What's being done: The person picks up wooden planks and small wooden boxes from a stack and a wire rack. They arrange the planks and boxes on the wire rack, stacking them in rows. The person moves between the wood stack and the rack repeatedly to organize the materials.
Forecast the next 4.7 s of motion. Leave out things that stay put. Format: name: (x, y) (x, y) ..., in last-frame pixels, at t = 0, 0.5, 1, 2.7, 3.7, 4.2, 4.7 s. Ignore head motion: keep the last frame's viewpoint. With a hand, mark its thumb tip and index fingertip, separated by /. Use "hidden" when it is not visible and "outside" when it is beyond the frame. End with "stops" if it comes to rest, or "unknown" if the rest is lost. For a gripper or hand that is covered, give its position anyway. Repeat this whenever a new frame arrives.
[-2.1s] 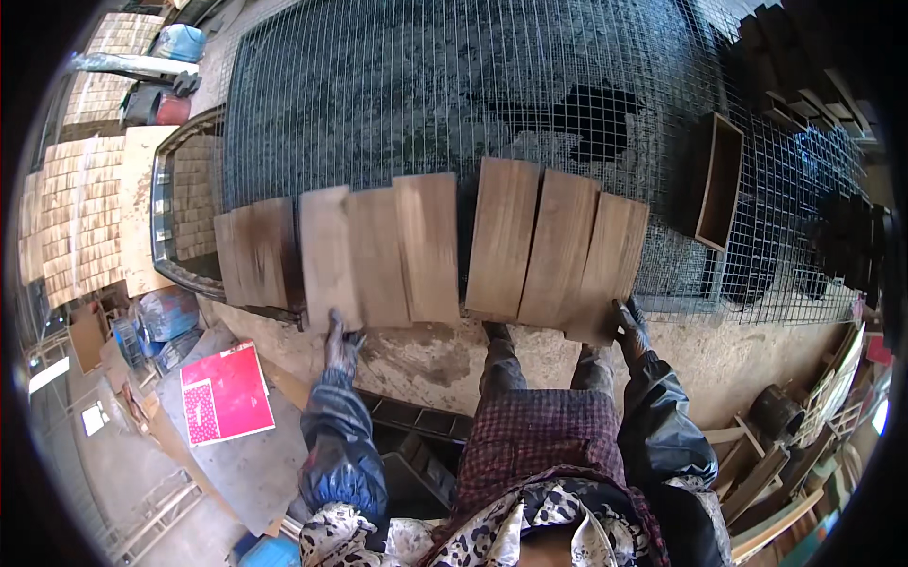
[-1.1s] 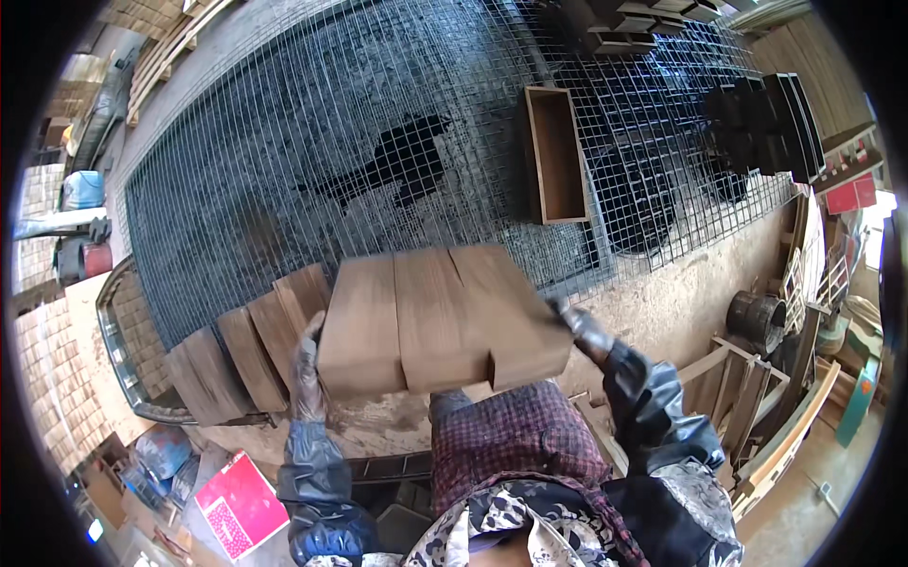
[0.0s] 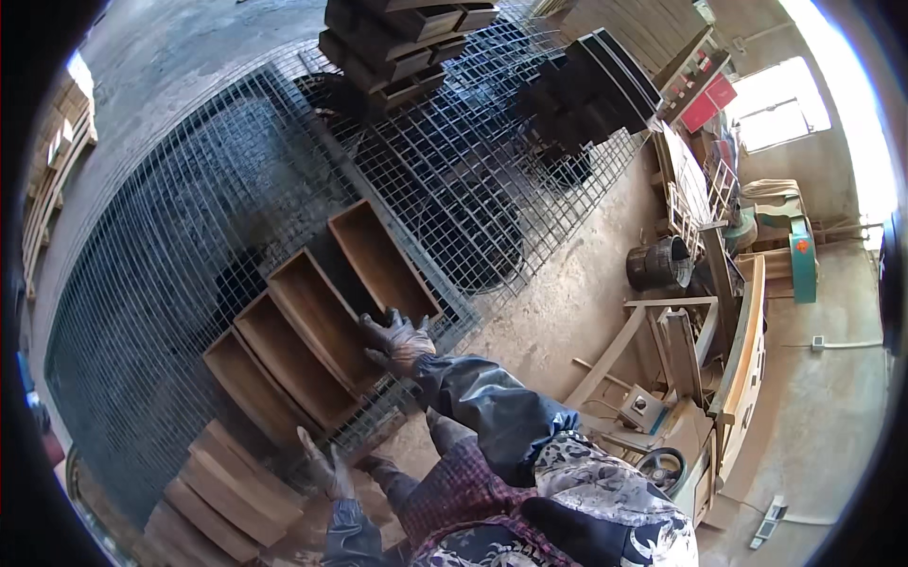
open wooden box: (255, 388) (255, 388) (255, 388) (254, 339) (269, 336) (291, 335) (396, 280)
open wooden box: (294, 360) (294, 360) (294, 360) (306, 399) (320, 394) (333, 408) (384, 379)
open wooden box: (328, 320) (345, 321) (355, 327) (306, 446) (270, 388) hidden hidden
open wooden box: (384, 264) (384, 264) (384, 264) (384, 264) (313, 345) hidden hidden
left hand: (331, 447)/(301, 431) (329, 465)/(300, 451) (332, 430)/(298, 414) (219, 406)/(214, 403) (317, 434)/(320, 428) (341, 450)/(340, 442) (358, 438)/(357, 425)
right hand: (376, 347)/(376, 313) (402, 336)/(403, 324) (408, 347)/(414, 337) (344, 315)/(339, 300) (359, 393)/(363, 384) (416, 406)/(408, 400) (469, 418)/(460, 412)

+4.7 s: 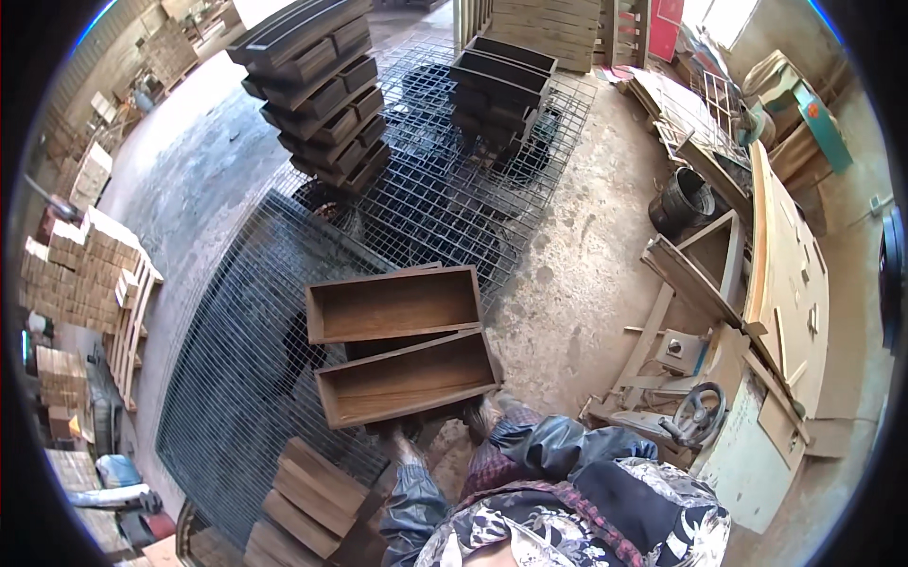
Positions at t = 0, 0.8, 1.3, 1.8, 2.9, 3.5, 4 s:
open wooden box: (394, 303) (503, 102) (515, 35) (514, 42) (523, 42) (513, 40) (513, 40)
open wooden box: (409, 378) (477, 167) (480, 70) (479, 71) (490, 86) (501, 68) (501, 68)
left hand: (391, 423)/(395, 417) (481, 196)/(469, 196) (476, 89)/(467, 82) (476, 79)/(468, 75) (504, 74)/(506, 64) (503, 147)/(491, 115) (458, 403)/(422, 405)
right hand: (476, 394)/(472, 392) (550, 192)/(544, 188) (520, 87)/(523, 92) (517, 72)/(515, 82) (549, 56)/(548, 53) (588, 79)/(584, 73) (573, 142)/(567, 137)

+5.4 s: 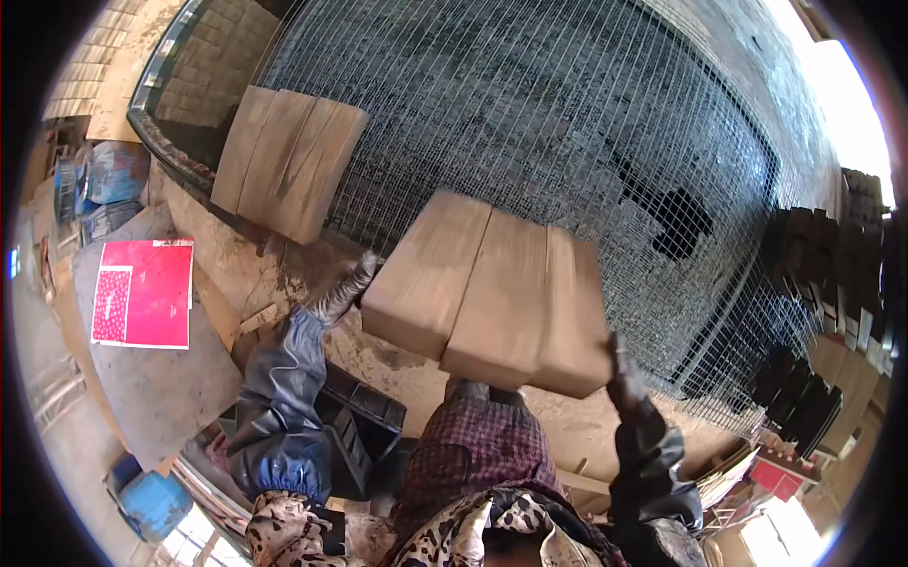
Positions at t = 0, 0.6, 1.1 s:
open wooden box: (426, 272) (483, 222) (483, 222)
open wooden box: (501, 298) (556, 241) (556, 241)
open wooden box: (573, 312) (607, 268) (607, 268)
left hand: (372, 256)/(385, 272) (432, 261)/(422, 233) (227, 175)/(211, 167)
right hand: (610, 337)/(599, 332) (636, 316)/(634, 295) (371, 224)/(375, 212)

